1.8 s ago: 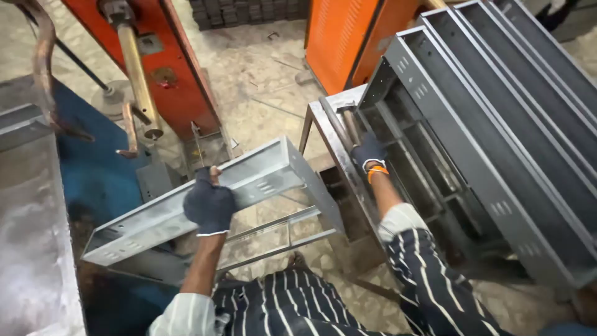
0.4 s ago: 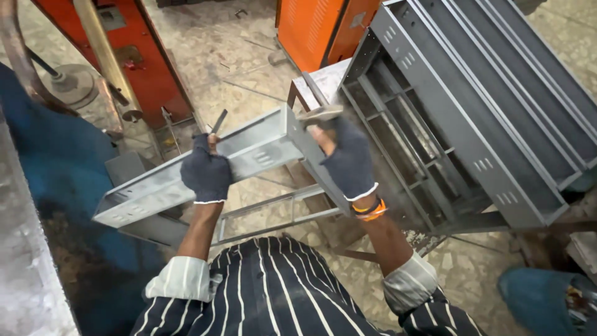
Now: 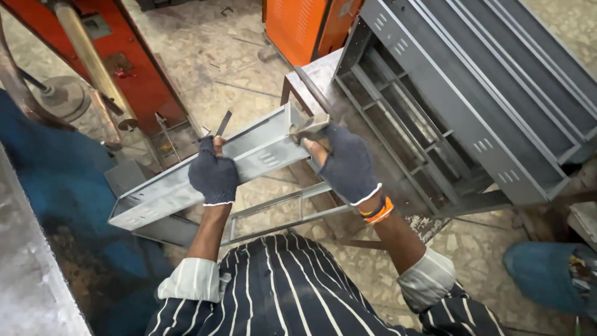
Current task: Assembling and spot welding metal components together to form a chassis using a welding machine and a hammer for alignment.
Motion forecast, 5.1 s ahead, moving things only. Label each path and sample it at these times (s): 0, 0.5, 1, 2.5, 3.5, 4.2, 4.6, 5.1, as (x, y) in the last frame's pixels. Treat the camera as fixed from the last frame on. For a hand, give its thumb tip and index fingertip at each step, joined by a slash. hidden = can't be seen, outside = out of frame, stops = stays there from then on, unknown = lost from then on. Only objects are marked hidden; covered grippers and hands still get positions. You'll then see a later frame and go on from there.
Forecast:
grey sheet-metal chassis frame: (233, 182) (230, 184) (230, 184) (239, 178) (242, 178) (184, 182) (189, 187) (135, 202)
hammer: (328, 140) (366, 111) (349, 129) (351, 126) (337, 97) (325, 99) stops
small flat metal strip: (223, 125) (224, 126) (220, 124) (209, 130) (213, 133) (188, 145) (174, 151) (166, 159)
left hand: (216, 138)/(219, 144) (217, 139)/(221, 143) (213, 138)/(216, 141) (204, 143)/(210, 149) (208, 145)/(213, 152) (218, 167)/(215, 153) (187, 174)/(182, 160) (168, 179)/(149, 160)
right hand: (309, 141)/(312, 127) (300, 130)/(292, 119) (312, 127)/(313, 111) (337, 119)/(340, 118) (322, 80)/(330, 64) (242, 176)/(244, 168) (241, 180)/(244, 164) (191, 192)/(200, 184)

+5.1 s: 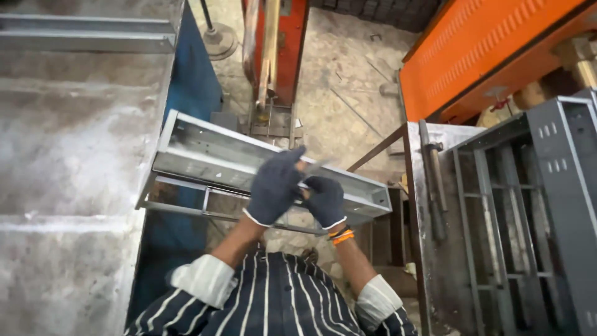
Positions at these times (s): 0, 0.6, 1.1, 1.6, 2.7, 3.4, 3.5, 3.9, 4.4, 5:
grey sheet-metal chassis frame: (261, 177) (254, 190) (209, 233) (209, 194) (221, 147) (219, 150) (219, 144) (228, 142) (224, 139) (225, 135)
small flat metal strip: (315, 166) (258, 163) (218, 160) (216, 131) (227, 75) (236, 130) (237, 125) (293, 96) (287, 90) (284, 80)
left hand: (304, 181)/(306, 160) (159, 137)/(165, 149) (207, 164)/(215, 180) (201, 133)/(209, 154) (212, 78)/(220, 96) (228, 132)/(226, 128) (227, 130)/(229, 120) (239, 98)/(236, 84) (240, 92)/(234, 85) (242, 93)/(238, 75)
right hand: (297, 191)/(306, 188) (301, 196)/(312, 193) (278, 210)/(278, 192) (264, 170)/(273, 144) (257, 129)/(279, 87) (233, 132)/(244, 118) (240, 127)/(245, 121) (304, 104)/(302, 98) (296, 99)/(294, 92) (284, 82)/(287, 74)

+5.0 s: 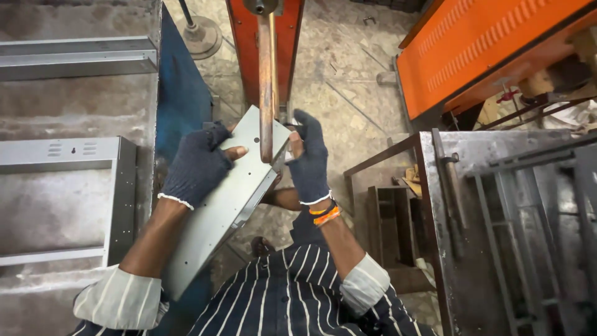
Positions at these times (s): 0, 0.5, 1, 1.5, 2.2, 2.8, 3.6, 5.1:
grey sheet-metal chassis frame: (227, 201) (231, 198) (229, 201) (225, 206) (222, 215) (224, 216) (224, 214) (233, 195)
left hand: (244, 150)/(236, 126) (247, 150)/(238, 131) (249, 148)/(240, 135) (238, 153)/(232, 146) (238, 161)/(234, 143) (240, 162)/(236, 145) (240, 161)/(234, 149) (247, 141)/(240, 139)
right hand: (291, 133)/(294, 118) (273, 163)/(285, 124) (270, 162)/(290, 129) (261, 169)/(283, 134) (267, 176)/(283, 136) (283, 149)/(278, 137) (281, 164)/(285, 139) (272, 159)/(292, 126)

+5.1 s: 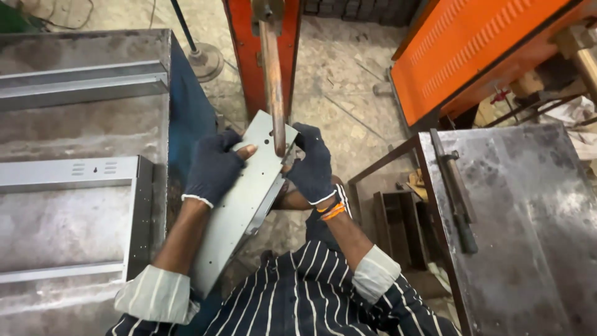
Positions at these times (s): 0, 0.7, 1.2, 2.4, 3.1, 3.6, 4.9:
grey sheet-metal chassis frame: (243, 198) (236, 213) (203, 230) (252, 315) outside outside outside
left hand: (252, 145)/(246, 144) (258, 155)/(248, 143) (242, 153)/(227, 133) (250, 181)/(252, 192) (359, 304)/(363, 288) outside (515, 210)/(505, 230)
right hand: (278, 161)/(295, 128) (285, 165)/(302, 138) (269, 185)/(289, 152) (324, 208)/(324, 205) (400, 302)/(397, 295) outside outside

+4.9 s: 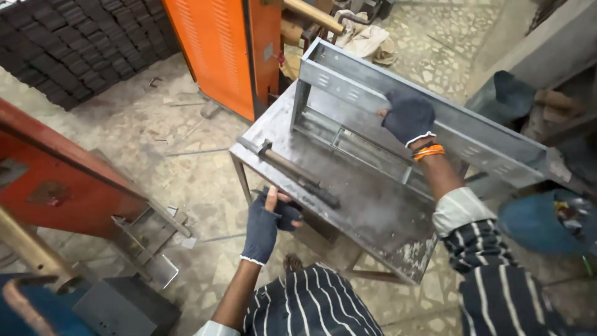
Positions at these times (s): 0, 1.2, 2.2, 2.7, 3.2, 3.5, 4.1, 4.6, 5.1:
grey sheet-metal chassis frame: (410, 140) (433, 98) (293, 150) stops
grey sheet-metal chassis frame: outside outside outside outside outside outside outside (212, 296) (187, 306)
small flat metal strip: (264, 194) (271, 198) (167, 272) hidden hidden hidden (145, 310) outside outside
left hand: (269, 189)/(285, 203) (270, 190)/(285, 198) (173, 273)/(196, 275) outside outside outside (155, 314)/(161, 302) (173, 334)/(193, 330) outside
right hand: (376, 117)/(387, 100) (407, 79)/(424, 68) (210, 251)/(203, 240) outside outside outside (190, 254)/(181, 266) (162, 314)/(154, 310) outside

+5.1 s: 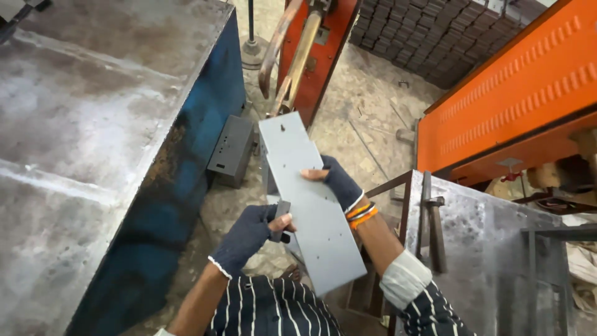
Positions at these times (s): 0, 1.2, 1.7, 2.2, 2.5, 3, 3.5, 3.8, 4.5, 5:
grey sheet-metal chassis frame: (308, 205) (270, 143) (271, 138) (270, 141) (271, 142) (272, 147) (277, 150) (283, 156) stops
small flat metal strip: (281, 216) (259, 101) (255, 94) (268, 91) (271, 95) (271, 98) hidden hidden hidden hidden
left hand: (290, 217)/(290, 229) (255, 106)/(254, 104) (258, 95)/(260, 87) (268, 89)/(276, 86) (274, 92)/(280, 89) (276, 100)/(280, 89) (276, 129)/(279, 87) (280, 110)/(278, 96) (278, 105)/(277, 98) (273, 104)/(278, 97)
right hand: (304, 173)/(294, 165) (274, 158)/(299, 111) (273, 163)/(299, 119) (273, 163)/(297, 118) (275, 163)/(298, 116) stops

